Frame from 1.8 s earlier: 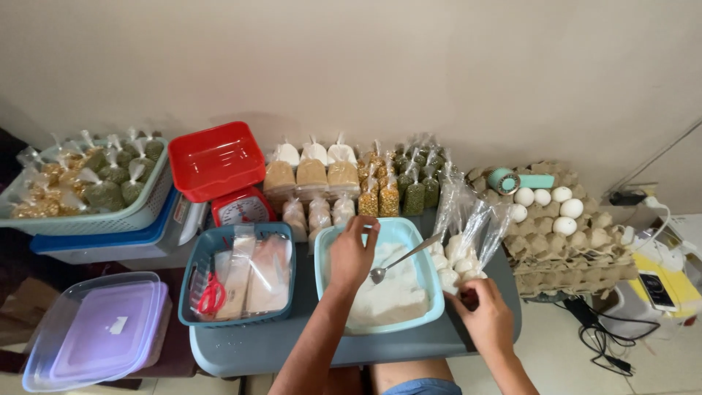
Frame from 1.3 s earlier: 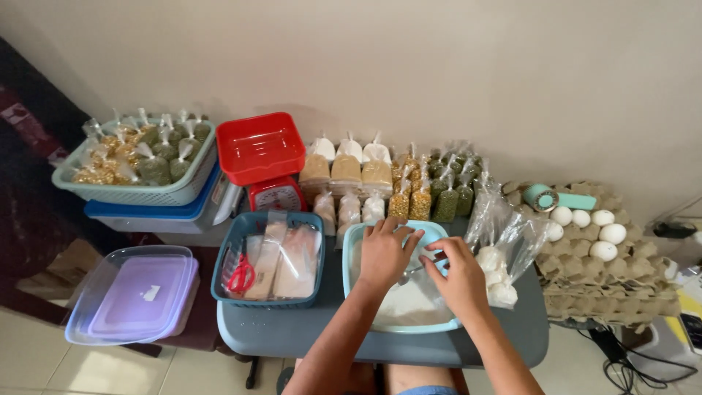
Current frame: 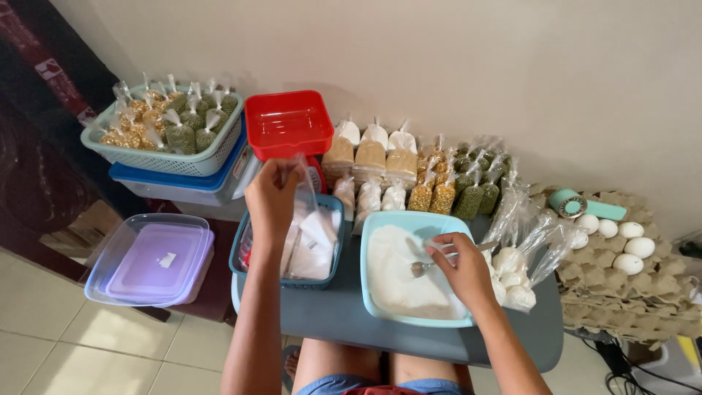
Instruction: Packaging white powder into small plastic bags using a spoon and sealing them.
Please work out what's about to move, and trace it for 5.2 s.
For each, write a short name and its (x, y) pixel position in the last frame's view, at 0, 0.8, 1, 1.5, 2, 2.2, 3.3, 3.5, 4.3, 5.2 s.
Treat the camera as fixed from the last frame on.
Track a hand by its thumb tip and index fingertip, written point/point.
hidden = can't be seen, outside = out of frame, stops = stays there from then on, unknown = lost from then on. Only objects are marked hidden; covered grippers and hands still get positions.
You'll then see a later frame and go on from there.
small clear plastic bag: (304, 184) (451, 188) (447, 195) (434, 204) stops
left hand: (298, 173)/(294, 170) (447, 196)/(447, 184) (435, 193)/(439, 189) (433, 203)/(428, 203) (419, 204)/(424, 199) (437, 212)/(438, 203) (439, 213)/(441, 209) (425, 213)/(427, 205) (418, 208)/(422, 204) (421, 211)/(420, 202)
right hand: (428, 250)/(434, 243) (469, 189)/(468, 181) (458, 191)/(456, 180) (445, 201)/(440, 194) (436, 211)/(438, 202) (449, 205)/(449, 194) (446, 210)/(444, 201) (445, 208)/(445, 192) (430, 214)/(432, 198) (441, 209)/(439, 198)

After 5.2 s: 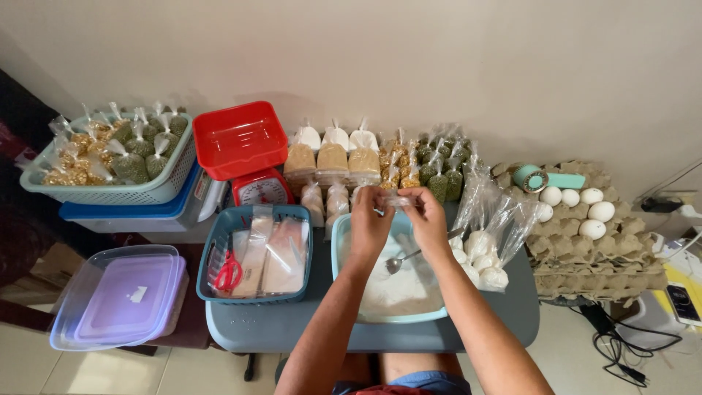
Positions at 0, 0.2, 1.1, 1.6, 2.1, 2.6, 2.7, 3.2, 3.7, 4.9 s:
small clear plastic bag: (396, 203) (390, 205) (397, 197) (398, 202) (395, 199) (396, 199) (396, 198) (388, 204) (388, 210) (385, 219)
left hand: (385, 208)/(382, 199) (378, 200)/(379, 196) (394, 199)/(392, 196) (391, 199)/(386, 195) (392, 210)/(389, 202) (389, 207)/(402, 207) (387, 206)/(400, 203) (372, 202)/(378, 197) (375, 209)/(378, 205) (374, 222)/(382, 214)
right hand: (403, 203)/(399, 193) (385, 212)/(389, 200) (406, 199)/(409, 184) (409, 201)/(411, 188) (406, 207)/(416, 199) (407, 201)/(408, 201) (405, 202)/(403, 202) (400, 213)/(396, 206) (403, 214)/(393, 207) (390, 217)/(388, 219)

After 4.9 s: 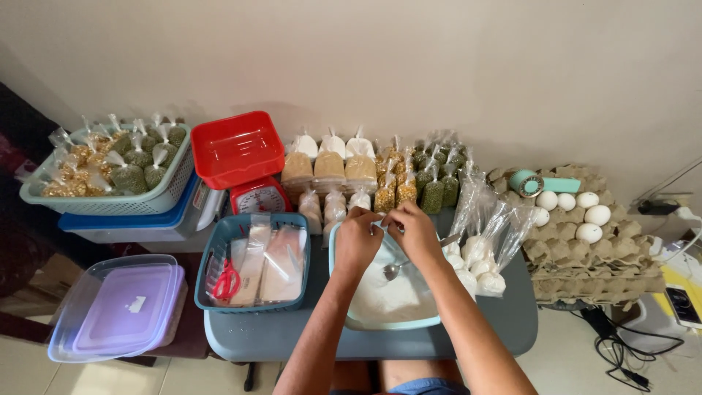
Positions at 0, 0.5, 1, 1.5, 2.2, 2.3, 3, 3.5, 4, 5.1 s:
metal spoon: (406, 262) (406, 262) (414, 259) (411, 255) (411, 255) (421, 245) (414, 243) (420, 247) (418, 247) (416, 227)
small clear plastic bag: (383, 225) (379, 224) (366, 225) (362, 227) (364, 224) (365, 223) (369, 221) (370, 222) (371, 223) (371, 232)
left hand: (372, 229)/(380, 220) (373, 230)/(380, 220) (360, 230)/(364, 223) (358, 226)/(362, 222) (360, 226)/(366, 216) (360, 225)/(367, 216) (366, 228)/(373, 218) (365, 230)/(372, 217) (367, 229)/(373, 218) (374, 239)/(379, 223)
right hand: (388, 223)/(386, 225) (383, 231)/(382, 230) (430, 251)/(434, 243) (445, 245)/(428, 246) (434, 257)/(425, 254) (457, 241)/(443, 240) (440, 238)/(429, 236) (463, 240)/(447, 239) (454, 237)/(440, 239) (453, 217)/(440, 224)

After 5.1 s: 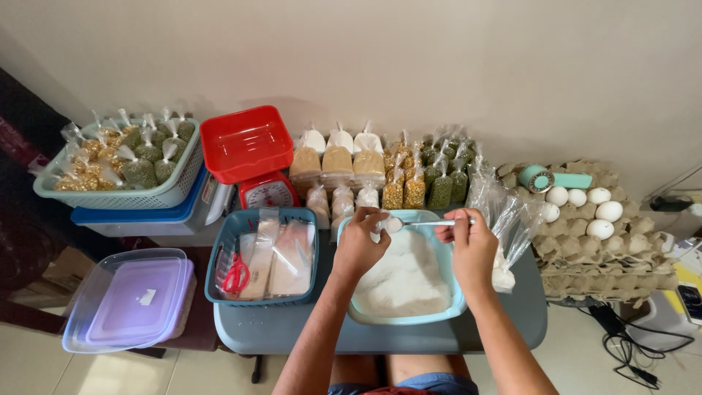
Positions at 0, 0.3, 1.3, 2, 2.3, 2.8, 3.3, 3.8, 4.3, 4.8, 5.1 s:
metal spoon: (426, 223) (408, 221) (435, 245) (427, 241) (428, 240) (445, 224) (426, 219) (407, 216) (393, 227) (448, 237) (432, 248)
left hand: (381, 234)/(387, 219) (381, 233)/(385, 215) (376, 226)/(379, 209) (374, 226)/(379, 210) (374, 227)/(379, 211) (375, 229)/(381, 212) (378, 232)/(384, 216) (378, 234)/(383, 216) (375, 227)/(379, 211) (370, 220)/(373, 210) (366, 223)/(372, 210)
right hand: (462, 212)/(448, 220) (426, 213)/(420, 219) (462, 240)/(452, 242) (457, 238)/(444, 235) (469, 237)/(453, 235) (501, 223)/(483, 222) (469, 209)/(453, 215) (429, 203)/(422, 212) (405, 235)/(401, 236) (484, 220)/(473, 232) (457, 234)/(447, 243)

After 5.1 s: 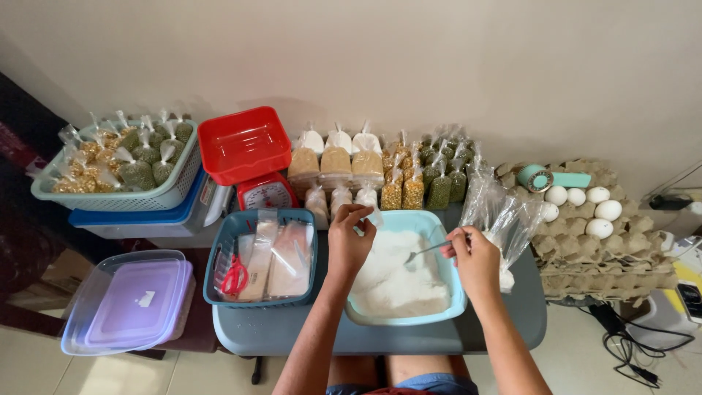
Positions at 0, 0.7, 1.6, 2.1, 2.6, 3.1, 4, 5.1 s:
metal spoon: (431, 248) (422, 238) (435, 230) (433, 216) (416, 216) (390, 218) (446, 221) (385, 294)
right hand: (457, 233)/(446, 242) (447, 230)/(436, 231) (483, 226)/(467, 226) (484, 209)/(466, 212) (449, 201)/(438, 211) (398, 221)/(400, 222) (480, 204)/(466, 214) (410, 282)/(400, 288)

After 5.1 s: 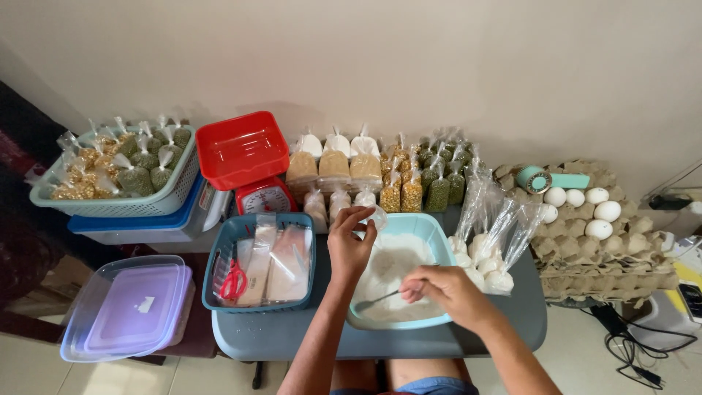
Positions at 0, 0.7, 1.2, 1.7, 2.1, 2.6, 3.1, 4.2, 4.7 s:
metal spoon: (384, 297) (413, 304) (416, 250) (436, 244) (425, 243) (433, 243) (430, 242) (432, 224) (412, 223)
small clear plastic bag: (375, 221) (375, 220) (374, 222) (376, 225) (377, 225) (377, 225) (377, 226) (376, 233) (382, 234)
left hand: (369, 223)/(372, 209) (371, 221)/(375, 210) (370, 225)/(374, 211) (373, 227)/(377, 213) (372, 228)/(377, 214) (372, 230)/(378, 216) (373, 231)/(378, 216) (377, 235)/(384, 221) (380, 237)/(384, 223)
right hand: (409, 285)/(399, 291) (440, 287)/(429, 294) (439, 239)/(431, 246) (465, 235)/(453, 239) (449, 238)/(437, 238) (477, 237)/(459, 238) (467, 233)/(450, 236) (488, 212)/(468, 219) (439, 202)/(430, 217)

